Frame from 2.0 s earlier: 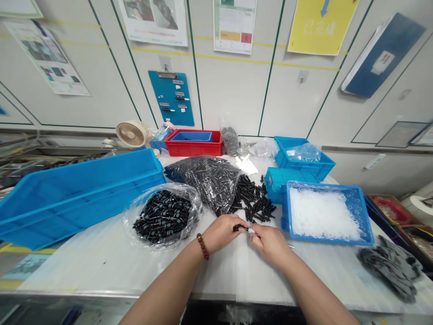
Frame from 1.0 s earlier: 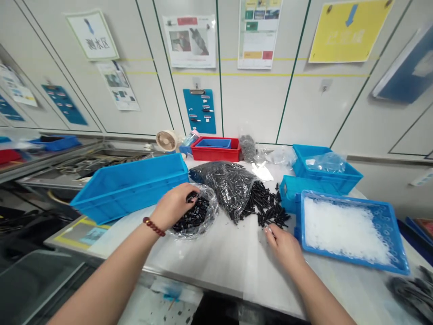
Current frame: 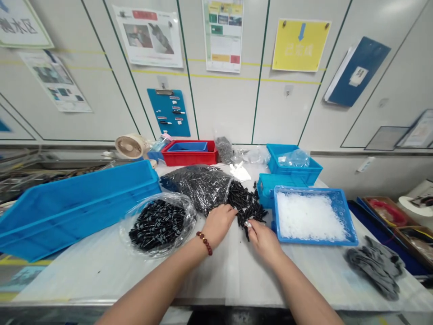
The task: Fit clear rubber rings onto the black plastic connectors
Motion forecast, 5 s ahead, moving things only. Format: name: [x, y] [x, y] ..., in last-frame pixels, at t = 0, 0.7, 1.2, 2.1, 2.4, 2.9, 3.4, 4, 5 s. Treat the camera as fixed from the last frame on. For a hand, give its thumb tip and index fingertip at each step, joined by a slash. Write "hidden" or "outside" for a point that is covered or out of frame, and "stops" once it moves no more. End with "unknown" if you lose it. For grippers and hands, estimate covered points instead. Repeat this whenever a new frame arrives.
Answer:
metal ring applicator tool: [249, 226] [245, 236] [244, 239] [243, 238] [245, 238] [249, 233] [250, 227] [249, 228] [247, 230]
left hand: [233, 216]/[237, 215] [232, 232]/[235, 233] [231, 239]/[236, 238] [233, 236]/[239, 238] [233, 236]/[239, 237] [229, 230]/[232, 229] [225, 222]/[223, 222] [218, 228]/[220, 232] [227, 224]/[229, 223]
right hand: [250, 226]/[245, 226] [246, 237]/[243, 240] [245, 242]/[243, 246] [244, 241]/[243, 246] [242, 238]/[245, 246] [247, 232]/[247, 239] [249, 228]/[246, 224] [250, 231]/[245, 226] [248, 232]/[242, 228]

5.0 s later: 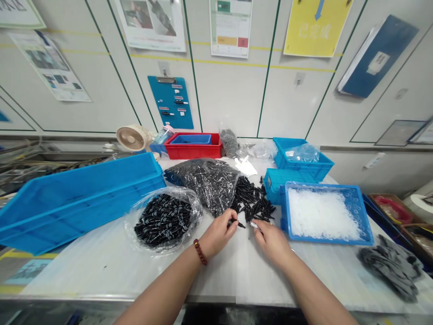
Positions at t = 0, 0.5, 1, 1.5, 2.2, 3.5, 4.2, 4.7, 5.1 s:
metal ring applicator tool: [255, 227] [252, 231] [251, 237] [250, 233] [251, 234] [259, 229] [289, 246] [396, 246] [376, 227]
black plastic connector: [239, 224] [240, 228] [237, 233] [237, 229] [237, 230] [172, 200] hidden hidden hidden
left hand: [235, 220]/[237, 219] [238, 228]/[238, 231] [242, 237]/[243, 237] [239, 230]/[245, 233] [241, 233]/[245, 235] [176, 206]/[179, 196] [257, 206]/[261, 201] [262, 220]/[267, 217] [261, 221]/[267, 218]
right hand: [256, 229]/[250, 224] [254, 235]/[247, 232] [250, 238]/[249, 244] [253, 236]/[248, 240] [251, 234]/[253, 244] [255, 228]/[252, 226] [282, 241]/[276, 243] [424, 258]/[408, 251] [399, 236]/[385, 230]

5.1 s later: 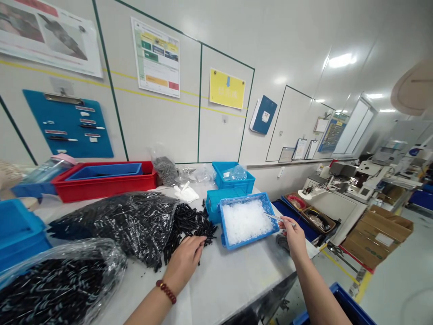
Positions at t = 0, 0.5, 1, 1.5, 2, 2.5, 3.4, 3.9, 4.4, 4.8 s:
metal ring applicator tool: [275, 218] [281, 223] [274, 222] [263, 214] [264, 213] [268, 217] [231, 253] [219, 263] [233, 245] [261, 213]
left hand: [200, 244]/[207, 239] [200, 244]/[207, 240] [200, 245]/[207, 241] [200, 245]/[207, 243] [201, 244]/[208, 241] [202, 243]/[208, 239] [215, 255]/[210, 259] [219, 265]/[216, 271] [211, 257]/[214, 242] [208, 250]/[211, 237]
right hand: [284, 219]/[280, 218] [292, 222]/[288, 222] [287, 222]/[283, 222] [273, 217]/[269, 215] [274, 216]/[270, 215] [272, 222]/[269, 217] [243, 241]/[240, 247] [215, 268]/[215, 245] [250, 242]/[242, 245] [275, 214]/[269, 216]

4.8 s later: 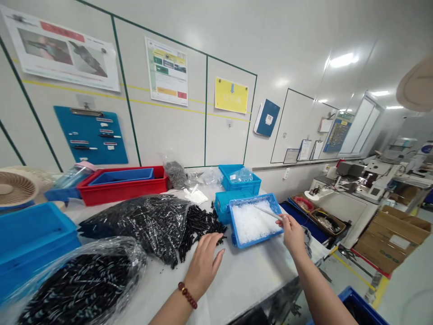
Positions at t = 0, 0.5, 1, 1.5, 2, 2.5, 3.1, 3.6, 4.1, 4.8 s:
metal ring applicator tool: [269, 213] [262, 210] [259, 208] [262, 207] [267, 211] [264, 210] [262, 208] [241, 242] [234, 252] [264, 217]
left hand: [221, 249]/[223, 236] [220, 250]/[224, 237] [220, 250]/[224, 237] [220, 250]/[224, 238] [220, 250]/[225, 241] [220, 251]/[225, 241] [218, 248]/[223, 239] [223, 249]/[221, 247] [230, 260]/[226, 257] [222, 251]/[223, 236]
right hand: [284, 214]/[278, 216] [274, 209]/[269, 212] [268, 204]/[265, 209] [272, 202]/[266, 208] [278, 206]/[275, 212] [275, 205]/[272, 211] [273, 205]/[270, 211] [254, 229]/[252, 240] [242, 241]/[235, 241] [280, 214]/[276, 223]

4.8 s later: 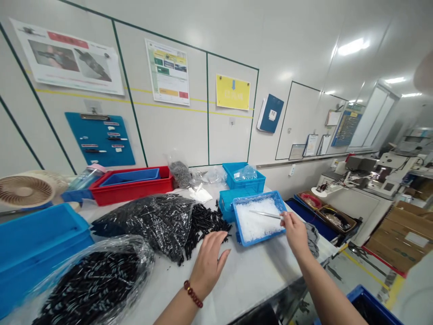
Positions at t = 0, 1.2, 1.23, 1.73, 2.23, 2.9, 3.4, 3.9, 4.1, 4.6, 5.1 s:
metal ring applicator tool: [268, 215] [270, 205] [273, 206] [273, 204] [261, 202] [266, 213] [242, 245] [241, 249] [240, 250] [243, 241] [273, 212]
right hand: [284, 211]/[281, 220] [283, 199]/[279, 208] [283, 199]/[280, 209] [282, 201]/[280, 209] [270, 198]/[268, 206] [274, 205]/[272, 215] [254, 231]/[251, 237] [229, 252]/[228, 248] [234, 249]/[232, 235] [257, 233]/[255, 237] [288, 209]/[287, 213]

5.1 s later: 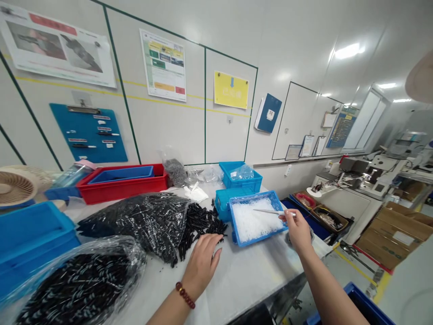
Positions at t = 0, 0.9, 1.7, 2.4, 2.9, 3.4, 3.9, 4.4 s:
metal ring applicator tool: [270, 212] [266, 230] [267, 216] [264, 225] [261, 226] [262, 225] [246, 242] [240, 257]
left hand: [218, 248]/[224, 237] [217, 248]/[224, 240] [217, 249]/[225, 243] [217, 250]/[225, 245] [217, 250]/[225, 246] [219, 247]/[224, 241] [224, 249]/[226, 243] [232, 259]/[229, 261]
right hand: [285, 209]/[284, 214] [280, 224]/[279, 228] [280, 215]/[278, 220] [277, 220]/[276, 225] [274, 221]/[273, 227] [274, 223]/[273, 229] [262, 233]/[262, 239] [239, 256]/[239, 253]

